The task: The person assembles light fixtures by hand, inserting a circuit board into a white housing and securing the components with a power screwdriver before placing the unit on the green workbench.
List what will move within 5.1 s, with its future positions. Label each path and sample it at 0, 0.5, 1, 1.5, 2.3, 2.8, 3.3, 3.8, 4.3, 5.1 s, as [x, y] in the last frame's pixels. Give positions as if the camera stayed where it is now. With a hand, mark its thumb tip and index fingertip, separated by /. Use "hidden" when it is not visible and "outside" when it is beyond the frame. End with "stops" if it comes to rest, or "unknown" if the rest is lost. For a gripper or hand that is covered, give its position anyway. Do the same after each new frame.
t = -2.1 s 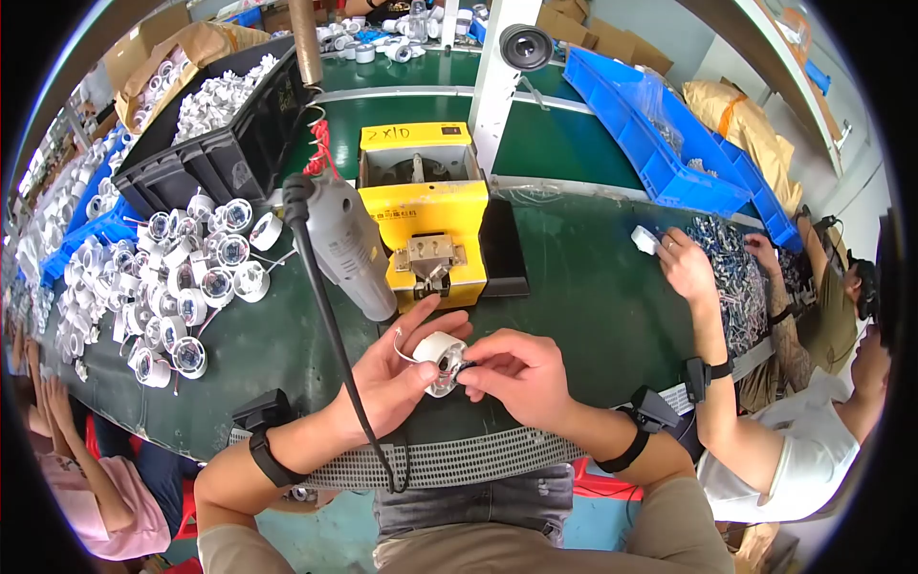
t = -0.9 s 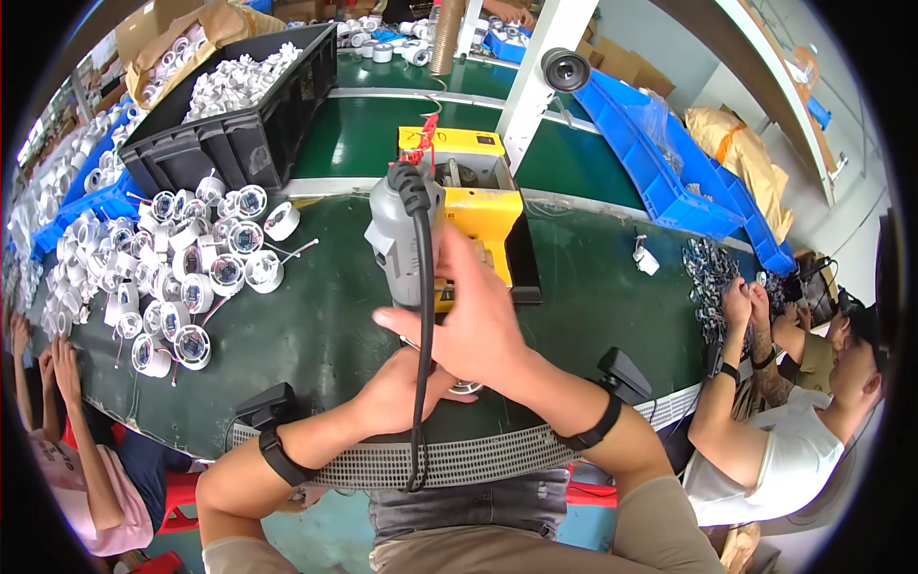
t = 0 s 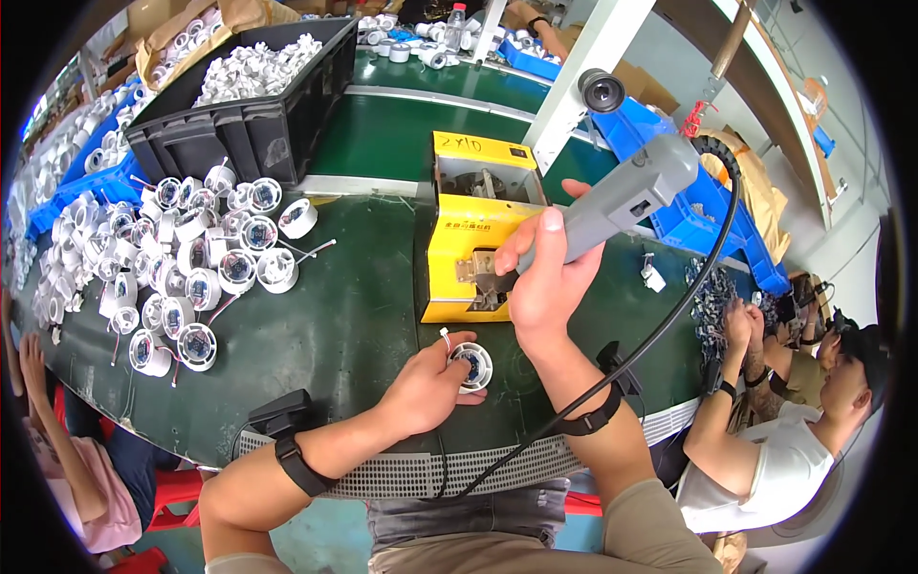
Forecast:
gray electric screwdriver: [610, 208] [604, 270] [580, 273] [415, 234] stops
white round light housing: [469, 367] [461, 357] [459, 358] [322, 291] hidden hidden hidden hidden hidden hidden
white round light housing: [653, 278] [653, 278] [653, 278] [653, 278] [474, 368] [448, 381] [434, 360] [442, 364] [441, 340] [445, 348]
left hand: [466, 362]/[473, 342] [458, 352]/[465, 331] [459, 348]/[469, 333] [316, 292]/[321, 259] [482, 381]/[493, 338] [454, 390]/[471, 357] [425, 322]/[458, 333] [431, 325]/[465, 341] [419, 328]/[436, 309] [432, 340]/[445, 302]
right hand: [550, 210]/[562, 181] [534, 291]/[542, 244] [503, 308]/[511, 265] [574, 277]/[573, 244] [477, 402]/[505, 367] [486, 357]/[470, 343] [489, 360]/[469, 348] [472, 371]/[483, 368] [451, 349]/[453, 342] [484, 364]/[476, 351]

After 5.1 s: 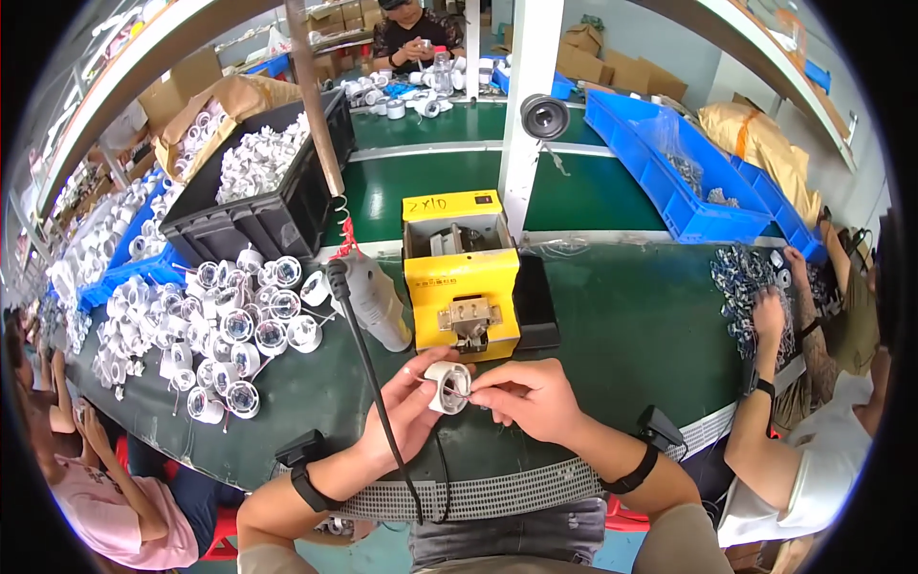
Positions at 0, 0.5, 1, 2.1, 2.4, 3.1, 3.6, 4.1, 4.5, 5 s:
gray electric screwdriver: [373, 298] [373, 298] [373, 298] [532, 249] [536, 263] [485, 336] [477, 341] [552, 343] [451, 302] [377, 296]
white round light housing: [448, 387] [455, 393] [459, 417] [446, 398] [444, 397] [440, 398] [442, 397] hidden hidden hidden
white round light housing: hidden hidden hidden hidden hidden hidden hidden hidden [680, 273] [638, 275]
small circuit board with wire: [480, 400] [465, 401] [468, 418] [463, 394] [462, 392] [460, 397] [461, 398] hidden hidden hidden
left hand: [428, 382]/[442, 347] [447, 399]/[465, 357] [476, 411]/[485, 378] [467, 387]/[476, 370] [462, 385]/[473, 373] [459, 383]/[469, 374] [461, 379]/[470, 373] [303, 327]/[279, 278] [403, 370]/[384, 378] [449, 431]/[420, 430]
right hand: [483, 399]/[474, 388] [472, 406]/[472, 389] [476, 392]/[477, 371] [499, 257]/[513, 223] [502, 276]/[513, 245] [461, 358]/[475, 309] [447, 372]/[461, 324] [498, 377]/[517, 325] [479, 342]/[503, 289] [615, 289]/[639, 265]

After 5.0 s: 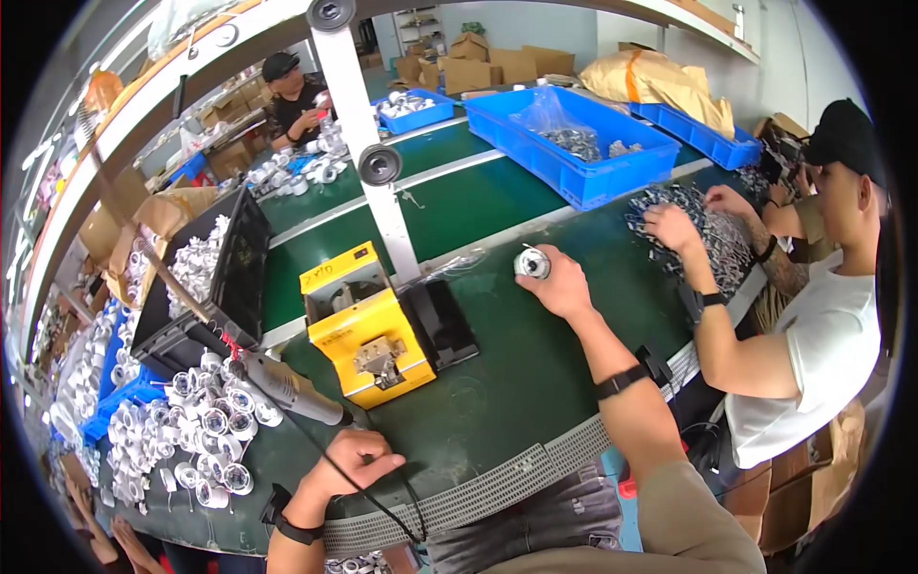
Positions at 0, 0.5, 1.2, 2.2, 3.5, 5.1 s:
gray electric screwdriver: [293, 389] [293, 389] [293, 389] [293, 389] [293, 389] [408, 269]
white round light housing: [532, 264] [396, 436] [374, 431] [373, 420] [371, 420] [397, 426]
small circuit board with wire: hidden hidden [416, 457] [420, 410] [386, 418] [406, 423]
left hand: [401, 460]/[378, 467] [403, 450]/[390, 400] [382, 428]/[391, 410] [361, 412]/[384, 391] [385, 419]/[383, 384] [400, 420]/[410, 402]
right hand: [519, 284]/[536, 253] [417, 457]/[385, 417] [421, 437]/[412, 435] [415, 419]/[408, 402] [388, 415]/[374, 397] [364, 298]/[363, 281]

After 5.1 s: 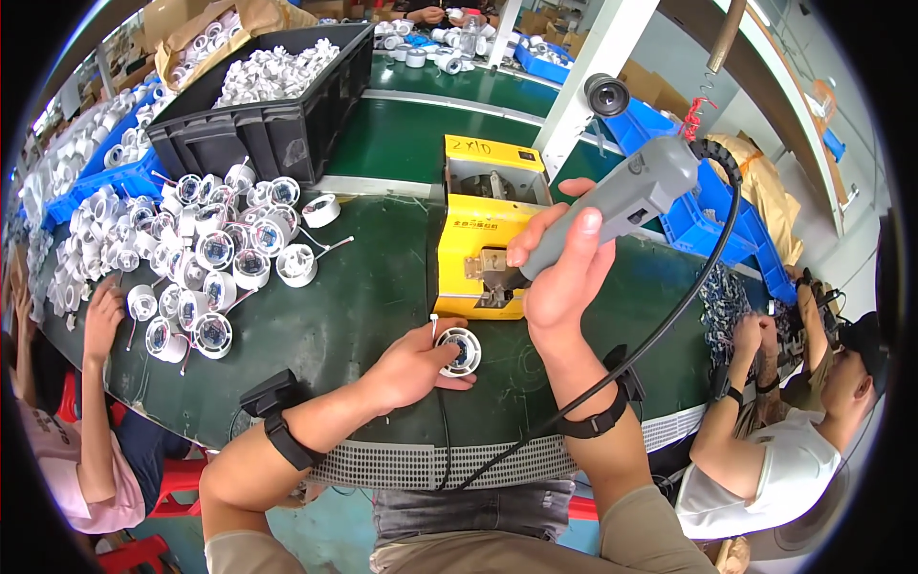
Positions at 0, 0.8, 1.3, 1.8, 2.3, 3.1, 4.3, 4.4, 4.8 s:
gray electric screwdriver: [614, 208] [582, 280] [573, 281] [563, 279] [595, 284] [513, 230] stops
white round light housing: hidden hidden hidden hidden [716, 325] [716, 325] [716, 325] [716, 325] [694, 312]
small circuit board with wire: hidden hidden hidden hidden [687, 289] [588, 271] hidden hidden [684, 273]
left hand: [458, 346]/[469, 329] [460, 344]/[472, 330] [458, 344]/[473, 334] [458, 341]/[473, 331] [280, 253]/[259, 190] [413, 358]/[389, 355] [387, 354]/[367, 351] [389, 355]/[369, 353] [394, 350]/[376, 348]
right hand: [596, 209]/[561, 188] [580, 307]/[528, 263] [574, 310]/[524, 264] [556, 320]/[507, 268] [548, 320]/[514, 270] [586, 276]/[596, 265] [640, 251]/[630, 248] [651, 255]/[684, 254] [676, 306]/[692, 304]

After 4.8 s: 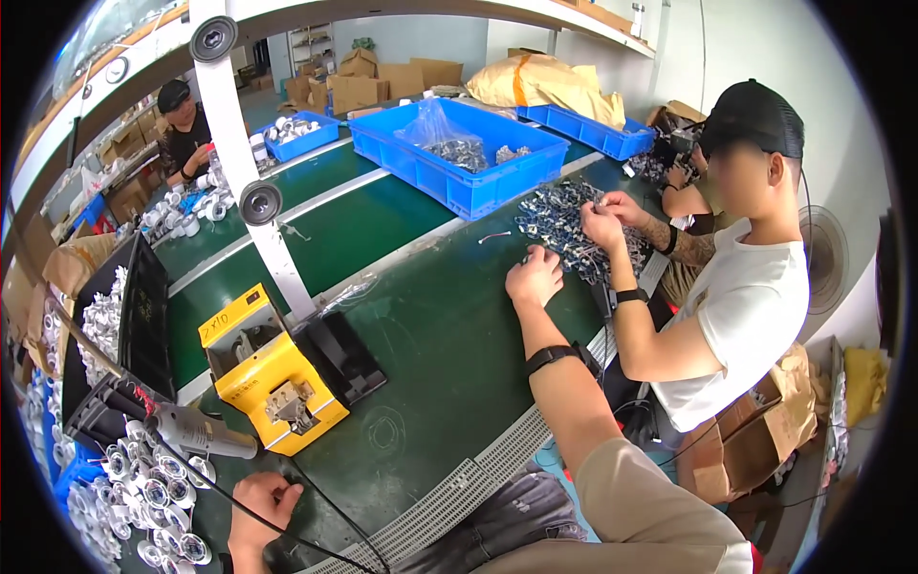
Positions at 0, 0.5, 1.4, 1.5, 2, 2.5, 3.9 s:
white round light housing: [534, 260] [343, 513] [321, 477] [327, 470] [309, 481] [320, 482] [317, 483]
small circuit board with wire: hidden hidden [325, 452] [340, 440] [365, 468] [354, 470] [332, 484]
left hand: [297, 491]/[285, 497] [319, 524]/[346, 486] [332, 508]/[314, 479] [328, 495]/[321, 469] [295, 478]/[306, 456] [300, 475]/[320, 453] [322, 499]/[299, 442]
right hand: [518, 265]/[533, 251] [360, 527]/[335, 515] [333, 470]/[320, 456] [346, 459]/[329, 444] [341, 440]/[331, 448] [346, 474]/[356, 473] [341, 481]/[333, 466]

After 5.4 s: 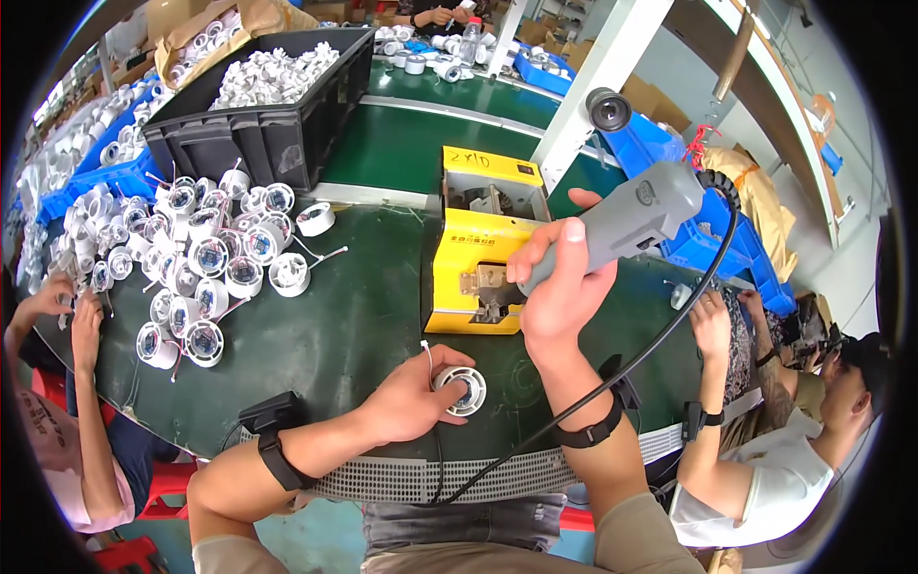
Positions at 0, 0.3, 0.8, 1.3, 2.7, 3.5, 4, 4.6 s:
gray electric screwdriver: [617, 227] [612, 229] [619, 286] [597, 325] [369, 270] stops
white round light housing: [680, 296] [680, 296] hidden hidden [511, 411] [489, 391] [491, 360] [505, 374]
small circuit board with wire: hidden hidden hidden hidden hidden [491, 428] [501, 371] [496, 385]
left hand: [465, 386]/[473, 367] [461, 382]/[472, 367] [457, 377]/[469, 363] [459, 378]/[470, 365] [468, 375]/[489, 364] [448, 344]/[478, 355] [430, 335]/[458, 327] [462, 374]/[474, 333]
right hand: [575, 220]/[569, 193] [567, 222]/[560, 205] [575, 287]/[562, 261] [537, 348]/[528, 306] [483, 440]/[487, 372] [482, 414]/[481, 413] [501, 383]/[508, 368] [506, 381]/[496, 370]

